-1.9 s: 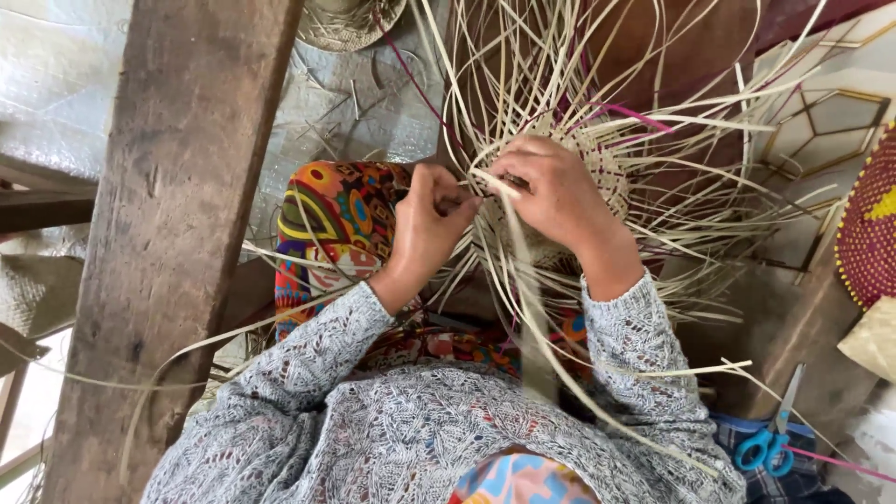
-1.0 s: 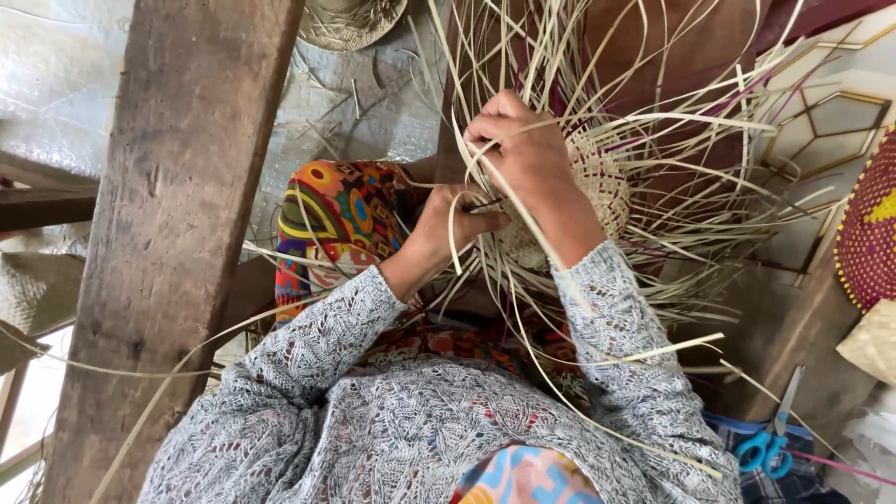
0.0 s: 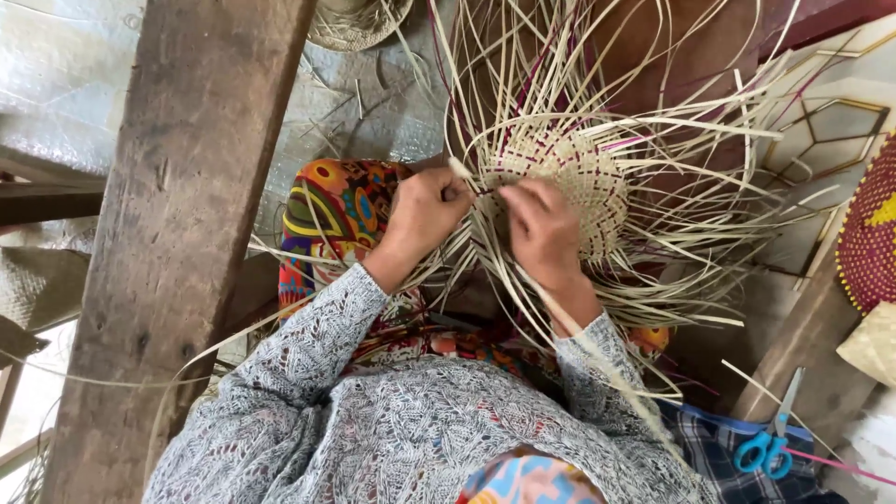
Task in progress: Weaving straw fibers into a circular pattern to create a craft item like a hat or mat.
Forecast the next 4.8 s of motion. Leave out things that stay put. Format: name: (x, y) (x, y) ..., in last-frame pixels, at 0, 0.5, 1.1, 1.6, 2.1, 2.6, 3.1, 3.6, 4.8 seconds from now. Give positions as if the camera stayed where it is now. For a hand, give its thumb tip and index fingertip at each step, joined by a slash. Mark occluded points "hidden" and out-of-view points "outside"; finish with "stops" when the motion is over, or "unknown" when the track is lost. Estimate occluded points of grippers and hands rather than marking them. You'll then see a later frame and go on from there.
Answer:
left hand: (473, 195)/(471, 198) (455, 203)/(457, 214) (456, 200)/(461, 204) (374, 233)/(385, 219) (474, 204)/(459, 201) (472, 203)/(464, 202) (474, 202)/(477, 200) (476, 211)/(478, 203) (483, 219)/(487, 212)
right hand: (511, 202)/(501, 189) (512, 213)/(490, 203) (483, 225)/(480, 224) (490, 226)/(481, 217) (499, 212)/(488, 204) (500, 197)/(492, 190) (483, 204)/(477, 198) (482, 200)/(471, 201) (491, 230)/(500, 221)

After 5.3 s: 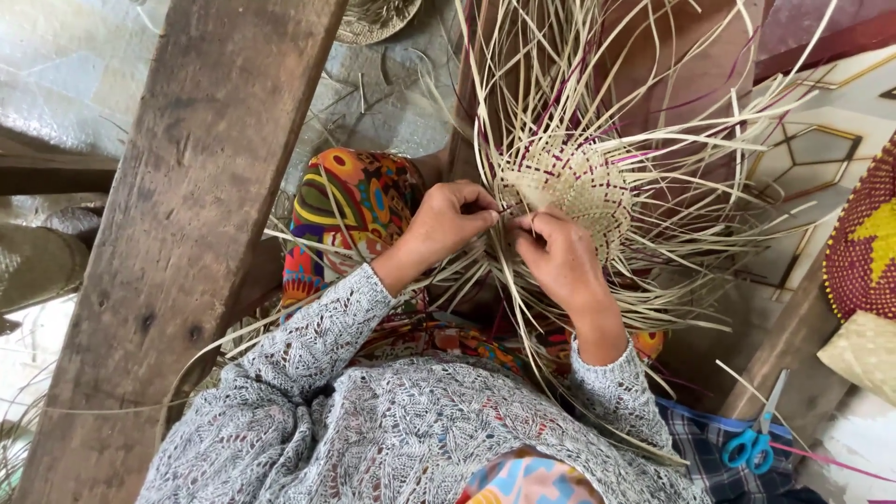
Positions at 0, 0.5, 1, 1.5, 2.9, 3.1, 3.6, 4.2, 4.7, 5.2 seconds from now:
left hand: (495, 216)/(500, 210) (499, 217)/(504, 210) (502, 220)/(505, 214) (502, 218)/(502, 214) (505, 212)/(505, 207) (498, 216)/(499, 214) (494, 214)/(491, 222) (497, 210)/(497, 215) (500, 204)/(500, 206) (501, 189)/(492, 206)
right hand: (517, 236)/(515, 230) (509, 238)/(513, 236) (514, 236)/(515, 231) (509, 209)/(504, 208) (515, 246)/(515, 246) (519, 228)/(514, 224) (510, 199)/(503, 202) (512, 197)/(512, 188) (514, 186)/(516, 178) outside/(831, 244)

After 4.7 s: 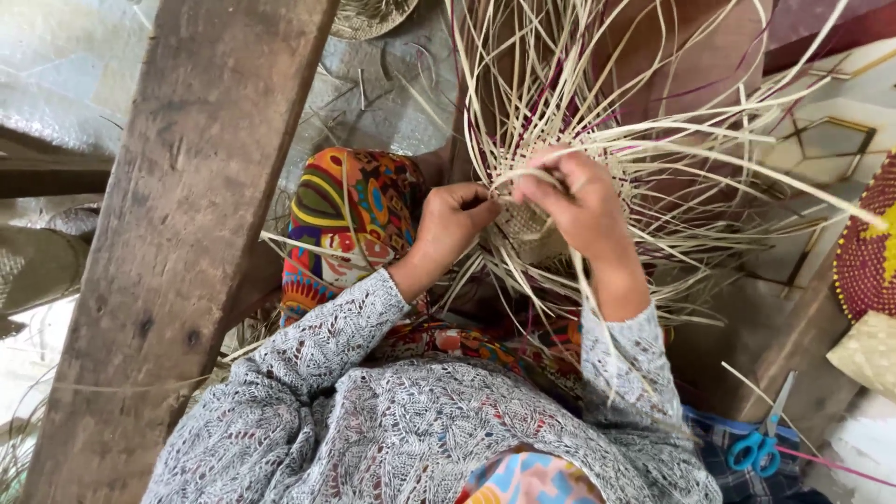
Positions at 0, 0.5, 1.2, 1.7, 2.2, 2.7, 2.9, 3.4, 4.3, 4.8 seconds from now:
partly woven straw hat with magenta accents: (560, 196) (561, 185) (574, 192) (568, 186) (570, 193) (574, 198) (572, 198) (571, 198) (581, 203) (586, 207)
left hand: (501, 204)/(500, 206) (502, 189)/(492, 207) (517, 193)/(514, 191) (507, 184)/(510, 186) (477, 194)/(456, 194) (494, 195)/(475, 188) (489, 197)/(475, 196) (488, 196)/(482, 196) (503, 191)/(510, 188) (276, 30)/(307, 63)
right hand: (514, 187)/(517, 179) outside/(843, 252) (514, 183)/(511, 166) (487, 184)/(488, 186) (432, 310)/(402, 291) (515, 214)/(503, 193) (498, 219)/(493, 219) (505, 196)/(502, 183) (498, 194)/(502, 187) (499, 193)/(500, 194)

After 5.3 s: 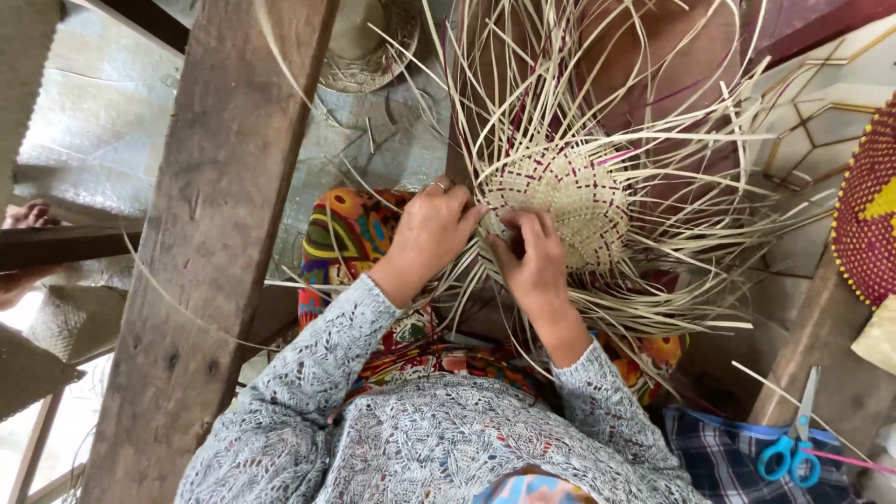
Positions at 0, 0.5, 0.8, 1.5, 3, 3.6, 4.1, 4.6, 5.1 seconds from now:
left hand: (483, 211)/(462, 206) (489, 222)/(480, 220) (483, 221)/(481, 222) (474, 220)/(477, 219) (480, 222)/(476, 230) (476, 217)/(484, 218) (482, 228)/(485, 227) (481, 226)/(487, 222) (483, 228)/(482, 229)
right hand: (483, 236)/(498, 220) (495, 225)/(494, 232) (507, 224)/(514, 238) (484, 195)/(482, 198) (473, 206)/(471, 197) (492, 231)/(494, 229) (486, 250)/(494, 258) (483, 220)/(479, 208) (489, 208)/(496, 205)

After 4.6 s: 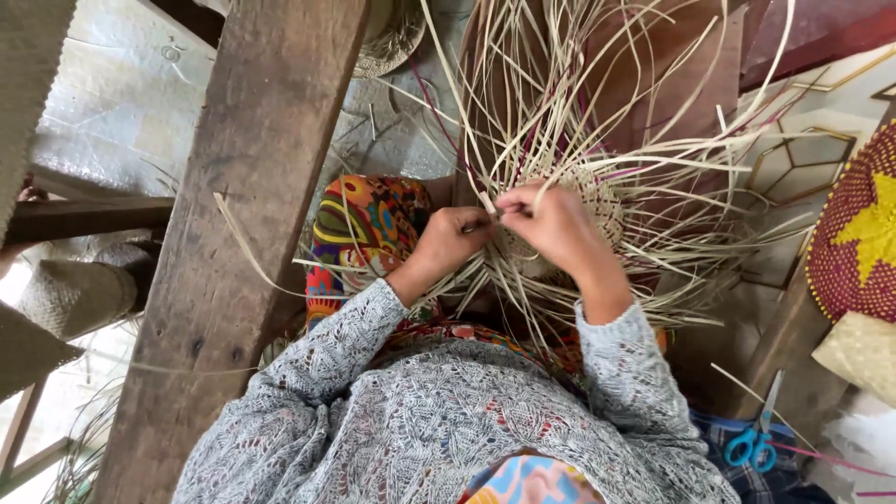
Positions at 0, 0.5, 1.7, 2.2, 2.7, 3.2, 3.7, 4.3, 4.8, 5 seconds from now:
partly woven straw hat with magenta accents: (557, 213) (562, 216) (557, 210) (561, 207) (571, 207) (590, 201) (586, 215) (575, 211) (562, 217) (560, 222)
left hand: (494, 229)/(499, 226) (496, 231)/(494, 232) (495, 228)/(493, 226) (492, 216)/(493, 219) (502, 226)/(483, 206) (510, 301)/(506, 240) (381, 171)/(403, 141) (477, 243)/(508, 233) (421, 177)/(430, 165) (438, 224)/(440, 205)
right hand: (502, 228)/(499, 217) (508, 217)/(514, 214) (501, 204)/(497, 213) (510, 249)/(513, 237) (497, 255)/(520, 257) (539, 249)/(555, 265) (516, 254)/(537, 266) (515, 276)/(521, 287) (492, 278)/(510, 284) (483, 278)/(504, 279)

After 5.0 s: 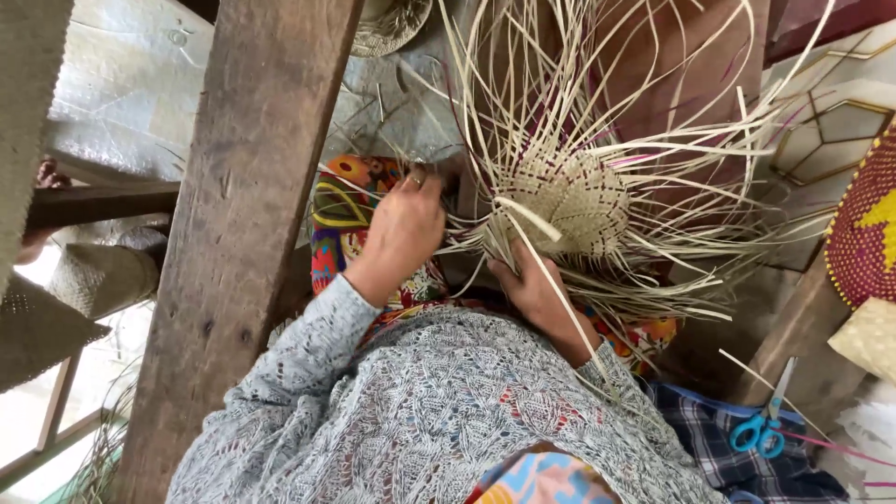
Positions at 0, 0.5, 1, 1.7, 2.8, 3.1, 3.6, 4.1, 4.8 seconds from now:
left hand: (437, 208)/(438, 188) (495, 209)/(493, 199) (502, 200)/(504, 201) (493, 197)/(495, 203) (516, 200)/(504, 192) (508, 203)/(501, 198) (500, 191)/(497, 185) (493, 175)/(491, 180) (487, 189)/(477, 183)
right hand: (482, 262)/(504, 263) (519, 263)/(530, 226) (514, 203)/(507, 199) (566, 177)/(546, 183) (537, 188)/(532, 183) (496, 187)/(503, 192) (532, 176)/(533, 179) (414, 350)/(401, 357) (512, 223)/(506, 219)

